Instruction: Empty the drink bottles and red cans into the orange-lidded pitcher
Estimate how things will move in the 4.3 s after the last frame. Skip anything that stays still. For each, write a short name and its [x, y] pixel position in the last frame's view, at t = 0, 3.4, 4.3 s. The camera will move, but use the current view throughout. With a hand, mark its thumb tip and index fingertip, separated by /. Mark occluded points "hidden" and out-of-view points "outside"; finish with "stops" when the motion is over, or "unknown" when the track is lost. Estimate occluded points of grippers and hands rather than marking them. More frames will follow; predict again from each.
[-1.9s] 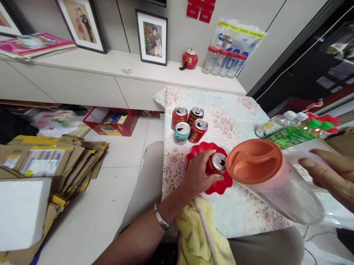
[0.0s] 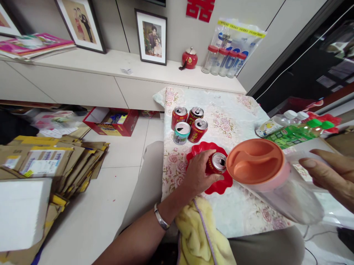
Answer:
clear pitcher with orange lid: [274, 180] [278, 152] [278, 152]
yellow towel: [201, 235] [196, 224] [234, 218]
right hand: [300, 163]/[304, 171] [204, 227]/[206, 228] [227, 161]/[221, 165]

